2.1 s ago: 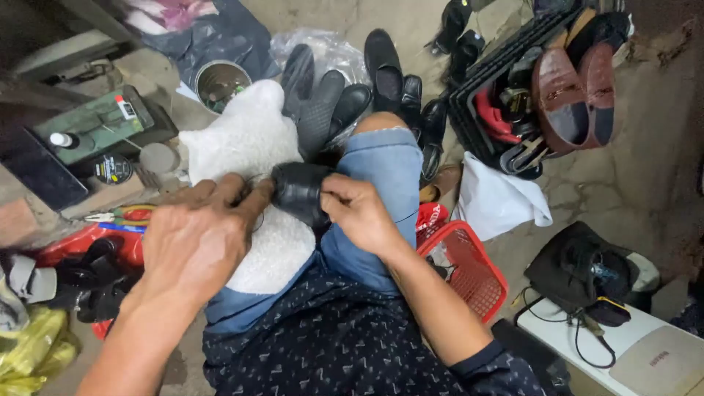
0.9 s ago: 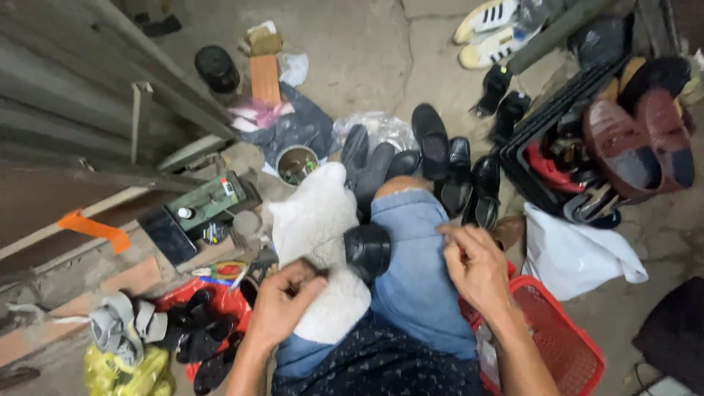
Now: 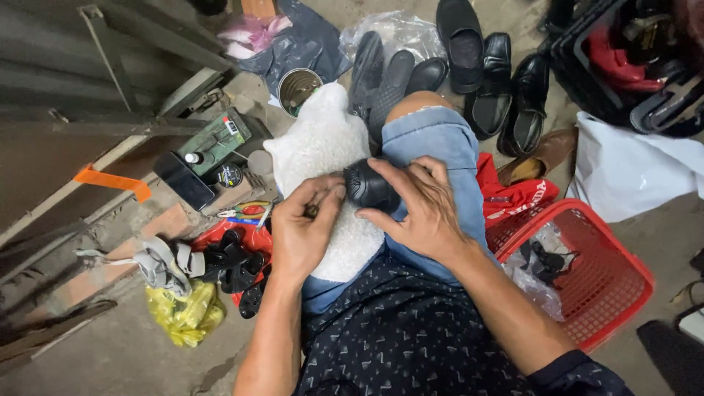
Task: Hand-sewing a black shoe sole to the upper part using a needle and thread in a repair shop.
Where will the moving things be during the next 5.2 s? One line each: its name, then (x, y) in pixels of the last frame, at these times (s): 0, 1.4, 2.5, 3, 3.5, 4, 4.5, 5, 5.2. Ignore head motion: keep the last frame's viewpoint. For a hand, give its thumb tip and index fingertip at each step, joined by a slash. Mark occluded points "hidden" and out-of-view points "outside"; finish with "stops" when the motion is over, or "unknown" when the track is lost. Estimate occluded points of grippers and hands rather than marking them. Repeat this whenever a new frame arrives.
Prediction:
wooden-handled sewing awl: (315, 206) (315, 210) (303, 215) (198, 316) (290, 237) (316, 231) hidden hidden hidden
black thread: (339, 187) (327, 176) (319, 191) (303, 230) (327, 218) (411, 190) (385, 188) (412, 188) (423, 185)
left hand: (339, 190)/(345, 182) (313, 183)/(312, 168) (311, 201)/(314, 178) (222, 306)/(219, 306) (311, 223)/(298, 198) (341, 213)/(342, 200) (326, 219)/(331, 210) (358, 214)/(365, 212) (380, 214)/(379, 212)
right hand: (361, 207)/(368, 156) (418, 191)/(424, 201) (422, 193)/(432, 206) (495, 169)/(499, 185) (403, 202)/(413, 200) (492, 141)/(483, 168) (477, 139)/(461, 158) (479, 129)/(474, 138) (480, 124)/(473, 137)

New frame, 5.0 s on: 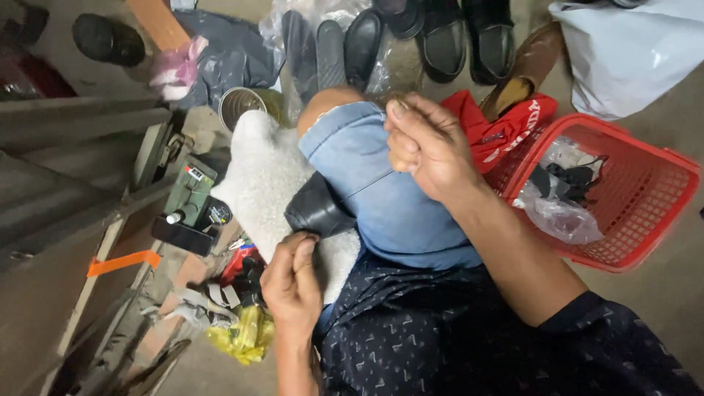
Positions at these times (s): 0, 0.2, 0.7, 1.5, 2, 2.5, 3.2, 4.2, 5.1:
black thread: (366, 185) (375, 178) (269, 237) stops
left hand: (305, 248)/(313, 241) (323, 244)/(325, 238) (230, 255)/(242, 257) (217, 270)/(222, 270) (204, 250)/(198, 239) (192, 233)/(153, 253) (269, 264)/(274, 261) (282, 299)/(275, 273) (271, 301)/(269, 274)
right hand: (396, 110)/(393, 123) (400, 99)/(397, 118) (575, 242)/(583, 242) (328, 181)/(324, 155) (326, 170)/(330, 150) (321, 163)/(329, 146) (339, 235)/(347, 190) (314, 237)/(307, 222) (314, 238)/(305, 224)

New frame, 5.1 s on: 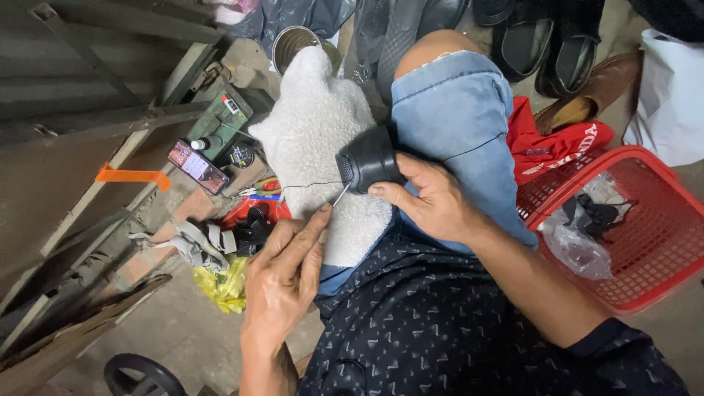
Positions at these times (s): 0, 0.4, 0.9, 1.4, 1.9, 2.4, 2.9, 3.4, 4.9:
black leather shoe: (368, 161) (366, 163) (361, 161) (363, 165) (363, 171) (356, 169) (358, 160) (356, 158) (366, 164)
wooden-handled sewing awl: (337, 200) (337, 195) (332, 184) (323, 186) (313, 187) (312, 188) (319, 168) (324, 168) (309, 210)
black thread: (311, 185) (311, 185) (311, 185) (311, 185) (499, 195) (487, 177) hidden hidden (342, 181)
left hand: (319, 238)/(324, 210) (313, 241)/(328, 199) (286, 236)/(327, 189) (306, 218)/(335, 196) (281, 214)/(307, 189) (264, 204)/(305, 201) (281, 193)/(312, 168) (324, 173)/(312, 181) (338, 193)/(337, 203)
right hand: (374, 188)/(367, 171) (372, 191)/(363, 178) (363, 188)/(358, 185) (379, 195)/(369, 181) (447, 267)/(428, 266) (362, 184)/(345, 177) (358, 177)/(341, 167) (386, 162)/(372, 168) (354, 189)/(343, 140)

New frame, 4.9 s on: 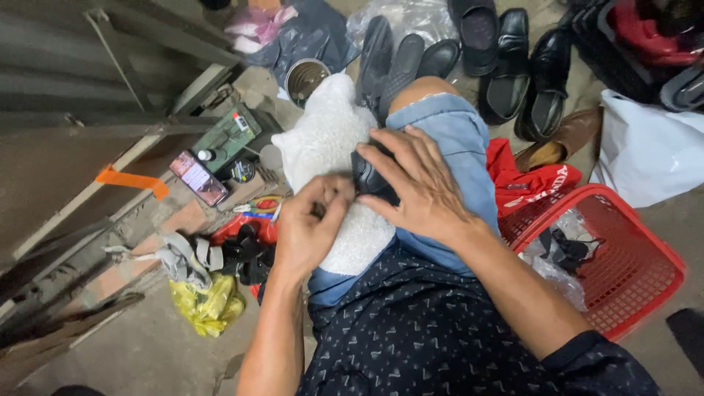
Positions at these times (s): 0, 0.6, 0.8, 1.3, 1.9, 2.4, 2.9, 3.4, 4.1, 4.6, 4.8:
black leather shoe: (373, 173) (370, 169) (371, 165) (381, 172) (381, 172) (381, 172) (381, 172) (381, 172) (381, 172) (383, 176) (389, 174)
wooden-handled sewing awl: (319, 208) (302, 248) (288, 247) (281, 192) (174, 316) (274, 225) (328, 215) (331, 216) (314, 218) (308, 221) (341, 211)
black thread: (348, 189) (334, 191) (329, 192) (343, 179) (326, 200) (327, 196) (445, 148) (444, 160) (368, 198) (363, 201) (361, 202)
left hand: (348, 194)/(346, 203) (325, 221)/(307, 256) (312, 228)/(301, 257) (339, 187)/(329, 160) (170, 292)/(181, 309) (288, 213)/(286, 199) (353, 192)/(359, 185) (347, 199)/(359, 192) (334, 197)/(340, 185) (323, 232)/(303, 198) (334, 243)/(334, 213)
right hand: (361, 194)/(357, 147) (353, 192)/(358, 145) (352, 192)/(359, 143) (437, 184)/(441, 182) (498, 151)/(496, 153) (411, 175)/(415, 166) (488, 141)/(485, 146) (506, 116)/(497, 133) (461, 157)/(447, 150) (379, 196)/(374, 181) (388, 191)/(379, 172)

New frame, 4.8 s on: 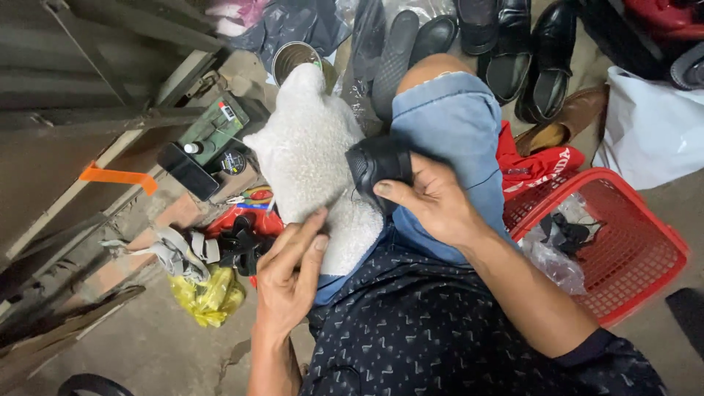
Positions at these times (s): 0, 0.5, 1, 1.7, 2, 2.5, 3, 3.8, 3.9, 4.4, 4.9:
black leather shoe: (380, 167) (379, 161) (379, 162) (380, 162) (380, 162) (378, 162) (378, 166) (375, 141) (374, 144) (348, 181) (348, 181)
wooden-handled sewing awl: (329, 209) (345, 190) (338, 191) (311, 177) (333, 188) (341, 191) (343, 187) (351, 153) (349, 156) (302, 189) (300, 188)
black thread: (343, 199) (343, 199) (343, 199) (334, 156) (325, 165) (325, 165) (325, 165) (325, 165) (325, 165) (325, 165) (285, 231)
left hand: (322, 243)/(321, 211) (322, 225)/(332, 196) (324, 228)/(324, 197) (333, 170)/(333, 163) (317, 226)/(321, 196) (322, 225)/(331, 200) (308, 223)/(331, 195) (268, 174)/(351, 152) (275, 193)/(344, 173) (271, 212)/(299, 196) (273, 213)/(297, 192)
right hand: (378, 187)/(369, 166) (377, 186)/(369, 164) (378, 185)/(369, 162) (376, 182)/(372, 163) (378, 186)/(371, 161) (378, 188)/(370, 161) (371, 200)/(367, 174) (363, 177)/(361, 166) (363, 175)/(364, 170) (518, 158)/(532, 148) (398, 199)/(395, 182)

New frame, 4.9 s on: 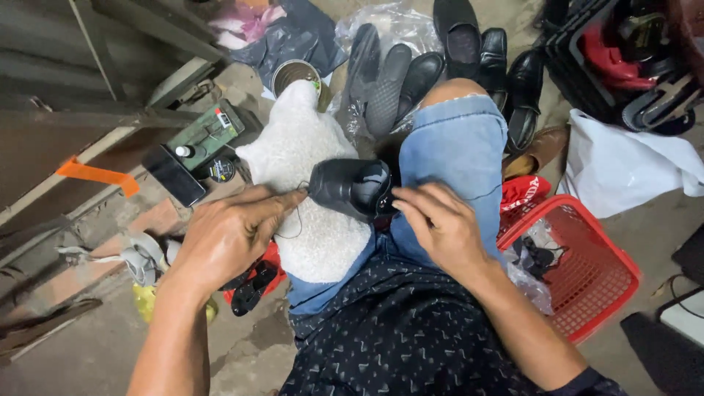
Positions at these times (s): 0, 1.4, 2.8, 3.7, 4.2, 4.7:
black leather shoe: (351, 188) (352, 184) (373, 188) (367, 178) (381, 183) (386, 181)
wooden-handled sewing awl: (305, 191) (310, 184) (238, 218) (317, 242) (307, 232) (357, 198)
black thread: (296, 228) (298, 220) (308, 198) (305, 191) (311, 196) (425, 179)
left hand: (276, 214)/(301, 195) (284, 200)/(302, 212) (259, 227)/(213, 248) (343, 226)/(344, 231) (313, 224)/(305, 248) (344, 202)/(351, 194)
right hand: (397, 206)/(395, 191) (346, 190)/(342, 186) (397, 187)/(395, 201) (350, 197)/(350, 148) (393, 193)/(402, 148) (483, 175)/(477, 174)

